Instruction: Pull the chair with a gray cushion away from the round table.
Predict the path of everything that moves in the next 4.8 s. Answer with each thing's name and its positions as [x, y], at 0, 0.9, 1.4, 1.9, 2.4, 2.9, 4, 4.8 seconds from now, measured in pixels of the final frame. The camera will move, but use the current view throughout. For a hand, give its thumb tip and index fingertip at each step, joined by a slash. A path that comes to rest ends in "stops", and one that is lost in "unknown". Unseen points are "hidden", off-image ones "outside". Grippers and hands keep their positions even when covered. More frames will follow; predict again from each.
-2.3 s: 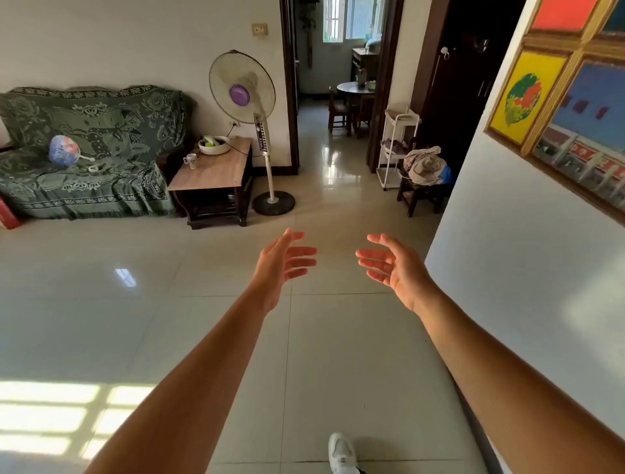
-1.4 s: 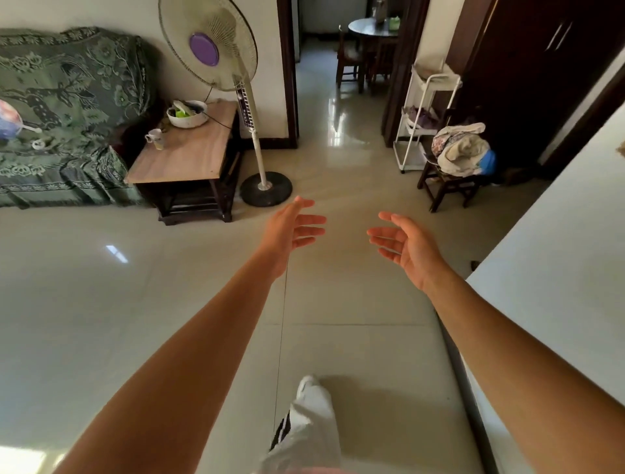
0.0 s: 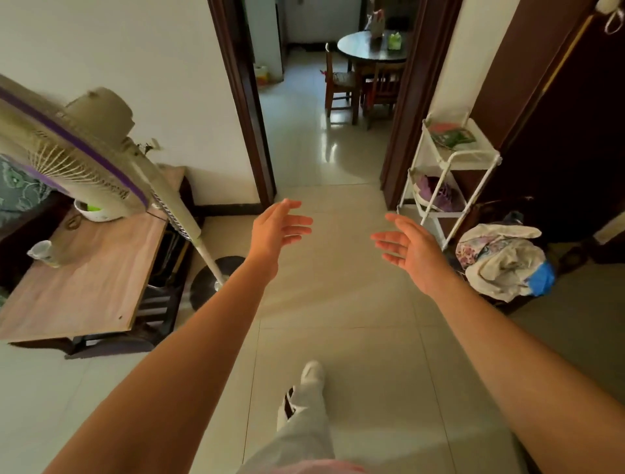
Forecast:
wooden chair with gray cushion: [340, 83] [340, 83] [340, 83] [340, 83] [340, 83] [340, 83] [333, 74] [320, 69]
left hand: [287, 201]/[303, 205] [306, 66]/[316, 75] [321, 31]/[327, 39] [315, 15]/[320, 23] [311, 1]/[315, 8] outside [324, 38]/[321, 42] [311, 38]/[311, 40]
right hand: [393, 220]/[382, 216] [371, 76]/[369, 72] [368, 37]/[362, 40] [348, 21]/[343, 22] [339, 6]/[336, 8] outside/[335, 3] [322, 48]/[327, 45] [307, 44]/[311, 41]

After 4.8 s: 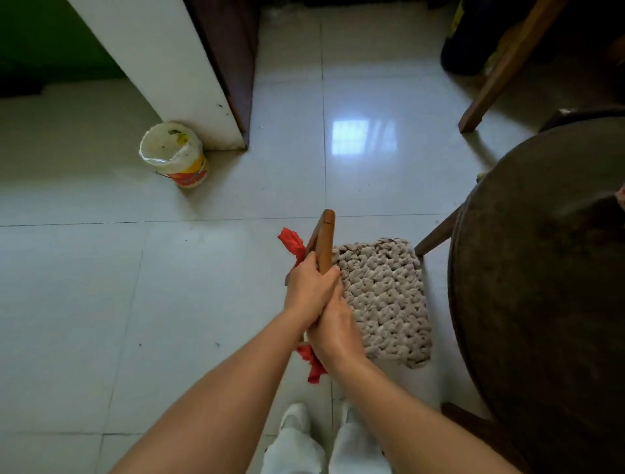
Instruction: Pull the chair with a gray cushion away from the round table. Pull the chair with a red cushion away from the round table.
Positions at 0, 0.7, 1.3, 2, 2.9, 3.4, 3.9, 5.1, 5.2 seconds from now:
wooden chair with gray cushion: [363, 296] [197, 281] [165, 283] [149, 288] [126, 300] stops
wooden chair with red cushion: [478, 427] [478, 427] [478, 427] [478, 427] [478, 427] [478, 427] [478, 427] outside outside
left hand: [336, 265]/[331, 265] [120, 241]/[125, 240] [72, 240]/[80, 254] [46, 256]/[54, 259] [33, 196]/[73, 179] outside/[388, 464] unknown
right hand: [311, 310]/[331, 272] [98, 293]/[121, 247] [45, 292]/[71, 266] [33, 303]/[62, 280] [130, 223]/[151, 207] unknown

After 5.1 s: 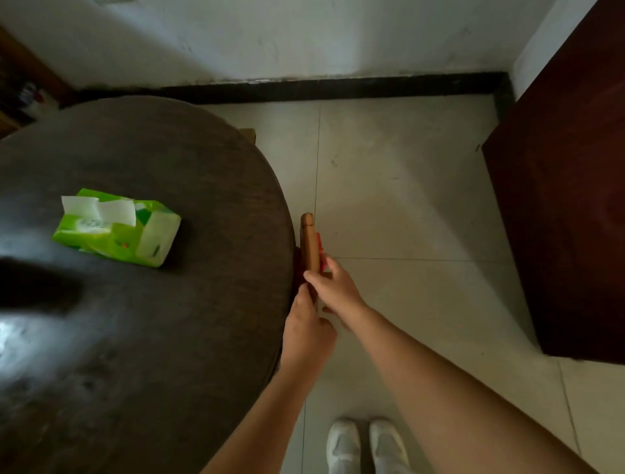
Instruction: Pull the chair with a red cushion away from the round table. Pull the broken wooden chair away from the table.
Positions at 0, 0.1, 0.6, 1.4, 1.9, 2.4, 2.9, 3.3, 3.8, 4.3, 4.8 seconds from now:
wooden chair with red cushion: [311, 262] [310, 260] [315, 278] [543, 401] outside outside outside outside hidden hidden hidden
left hand: [323, 309]/[311, 275] [317, 311]/[308, 277] [328, 330]/[321, 311] outside/[618, 448] outside outside outside unknown
right hand: [305, 269]/[313, 251] [300, 269]/[313, 248] [310, 288]/[327, 260] outside outside outside outside unknown

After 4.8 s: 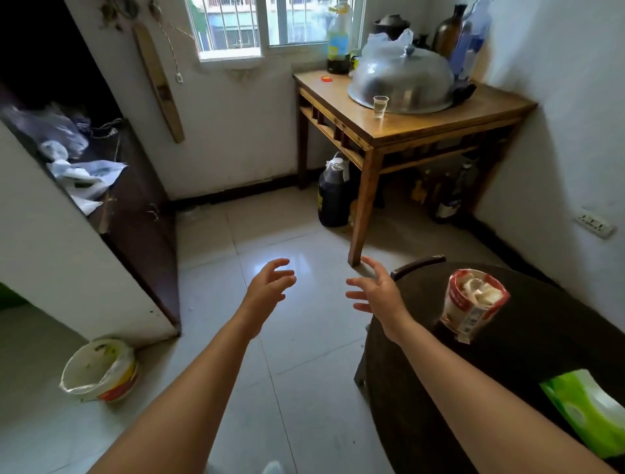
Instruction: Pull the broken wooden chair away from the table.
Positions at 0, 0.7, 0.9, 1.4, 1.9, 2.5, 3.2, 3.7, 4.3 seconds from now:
broken dark wooden chair with peeling paint: [414, 266] [414, 266] [414, 266] [414, 266] [421, 257] [406, 264] [362, 223] [325, 212] [317, 195]
left hand: [292, 275]/[293, 260] [324, 200]/[328, 198] [356, 199]/[361, 197] [400, 207]/[408, 207] [422, 250]/[423, 253] [405, 257]/[409, 255] [356, 212]/[359, 210] [317, 200]/[320, 198] [321, 178]/[324, 176]
right hand: [354, 273]/[359, 256] [359, 216]/[371, 212] [382, 218]/[395, 217] [418, 222]/[431, 226] [400, 254]/[421, 263] [386, 254]/[399, 256] [340, 215]/[354, 210] [304, 202]/[314, 201] [317, 186]/[324, 191]

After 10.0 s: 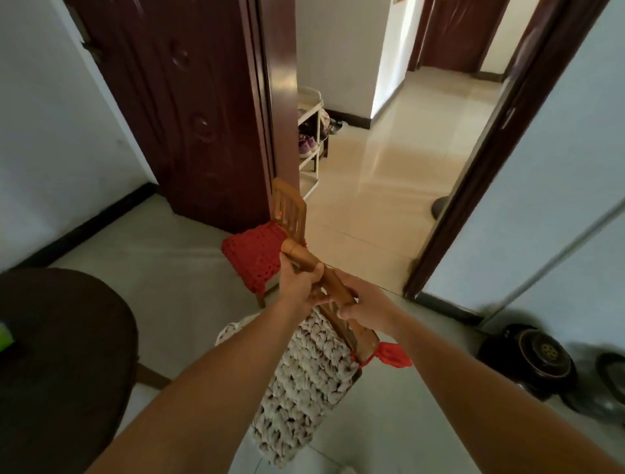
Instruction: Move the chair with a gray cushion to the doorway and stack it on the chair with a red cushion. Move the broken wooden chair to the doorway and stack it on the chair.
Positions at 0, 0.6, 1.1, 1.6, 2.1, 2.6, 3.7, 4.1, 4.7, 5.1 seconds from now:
wooden chair with gray cushion: [312, 366] [312, 285] [322, 271] [327, 262] [320, 265] [320, 265] hidden hidden hidden hidden
left hand: [324, 270]/[288, 251] [312, 226]/[294, 213] [322, 226]/[300, 220] [318, 211]/[312, 214] [289, 184]/[291, 182] [229, 164]/[236, 169] unknown
right hand: [339, 315]/[325, 270] [327, 249]/[312, 224] [336, 245]/[324, 227] [339, 224]/[342, 219] [320, 177]/[315, 180] [277, 150]/[270, 155] unknown

